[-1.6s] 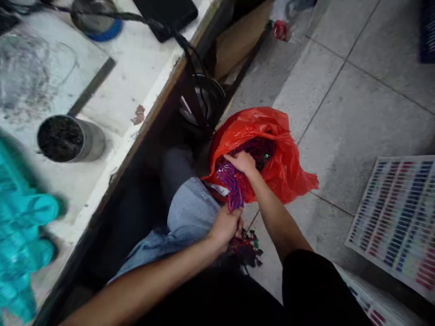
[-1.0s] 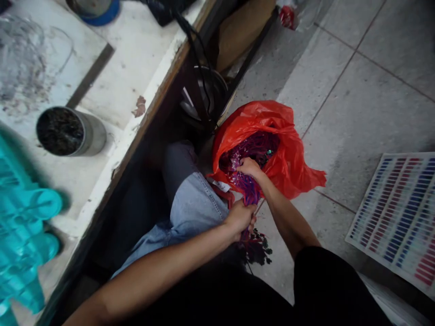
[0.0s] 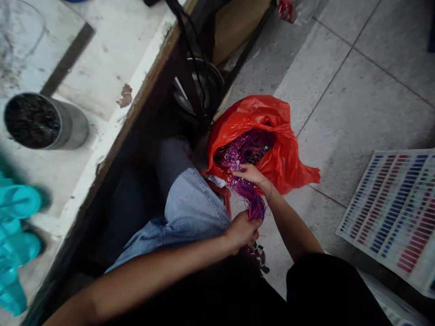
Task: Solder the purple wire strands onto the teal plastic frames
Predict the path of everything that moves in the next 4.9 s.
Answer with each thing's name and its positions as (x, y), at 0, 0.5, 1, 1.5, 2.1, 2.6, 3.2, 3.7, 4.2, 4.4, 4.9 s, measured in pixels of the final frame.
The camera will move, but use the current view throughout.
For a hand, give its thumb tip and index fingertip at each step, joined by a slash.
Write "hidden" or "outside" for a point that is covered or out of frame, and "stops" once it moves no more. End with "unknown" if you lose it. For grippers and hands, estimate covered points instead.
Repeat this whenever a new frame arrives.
purple wire bundle: (255, 205) (253, 203) (253, 202) (248, 203) (247, 202) (244, 197) (237, 192) (236, 189) (242, 183) stops
left hand: (261, 220)/(259, 222) (259, 221)/(258, 222) (258, 221)/(255, 221) (256, 217)/(252, 219) (253, 217)/(251, 217) (250, 208)/(248, 209) (242, 194)/(238, 197) (242, 190)/(239, 192) (241, 169)/(240, 175) (236, 166)/(235, 161) (235, 167)/(236, 165)
right hand: (232, 173)/(236, 173) (233, 158)/(237, 159) (232, 146)/(232, 153) (236, 164)/(234, 163) (231, 163)/(230, 161) (235, 161)/(232, 163) (236, 162)/(233, 164) stops

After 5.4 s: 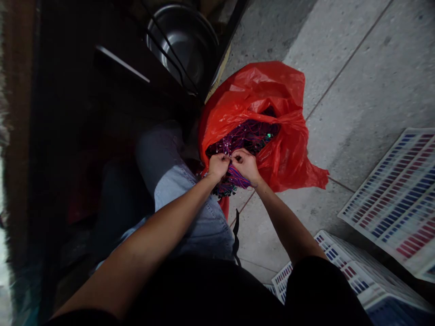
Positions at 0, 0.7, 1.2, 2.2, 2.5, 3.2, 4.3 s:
purple wire bundle: (233, 177) (237, 180) (235, 210) (221, 207) (223, 209) (224, 206) hidden
left hand: (228, 158)/(232, 161) (232, 166)/(234, 166) (224, 208)/(241, 212) (222, 216)/(216, 227) (222, 217)/(219, 226) (224, 217)/(226, 221) unknown
right hand: (234, 157)/(231, 159) (246, 146)/(243, 143) (264, 189)/(249, 169) (226, 154)/(226, 158) (226, 155)/(226, 158) (230, 153)/(230, 153) unknown

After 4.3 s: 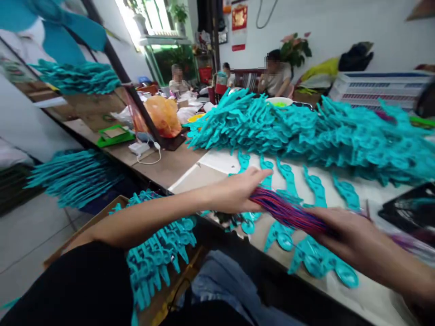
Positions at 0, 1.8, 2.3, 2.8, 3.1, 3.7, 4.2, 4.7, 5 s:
right hand: (308, 236)/(299, 220) outside outside unknown

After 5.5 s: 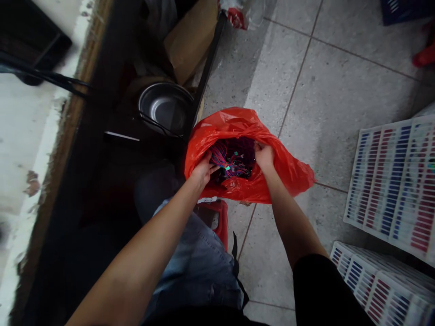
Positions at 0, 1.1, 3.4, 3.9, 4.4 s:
purple wire bundle: (220, 158) (194, 191) (237, 207) (247, 218) (245, 208)
left hand: (211, 150)/(215, 150) (202, 193)/(199, 204) (249, 223)/(247, 231) (256, 250)/(257, 253) (253, 236)/(251, 238)
right hand: (254, 142)/(251, 144) (227, 201)/(221, 200) (226, 176)/(227, 179) (235, 197)/(235, 200) (223, 169)/(224, 171)

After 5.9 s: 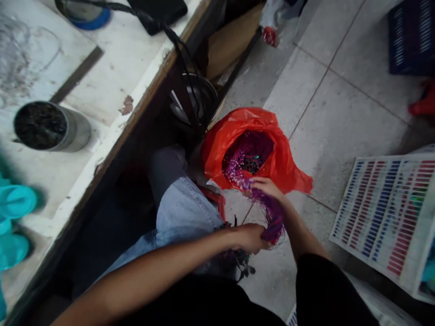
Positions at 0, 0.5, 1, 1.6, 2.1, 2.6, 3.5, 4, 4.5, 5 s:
purple wire bundle: (271, 214) (287, 231) (272, 226) (266, 233) (263, 227) (262, 223) (265, 231) hidden hidden hidden

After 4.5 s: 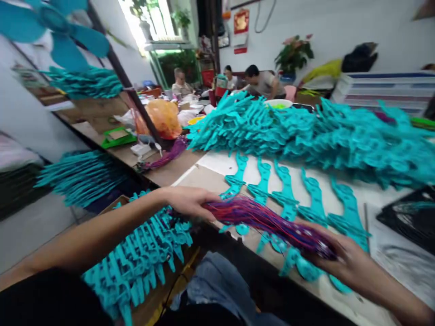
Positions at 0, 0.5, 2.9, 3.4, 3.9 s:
purple wire bundle: (262, 218) (159, 141) hidden hidden hidden
left hand: (215, 222)/(224, 215) (145, 150)/(150, 148) outside outside outside
right hand: (302, 253)/(293, 225) (187, 130)/(176, 128) outside outside outside

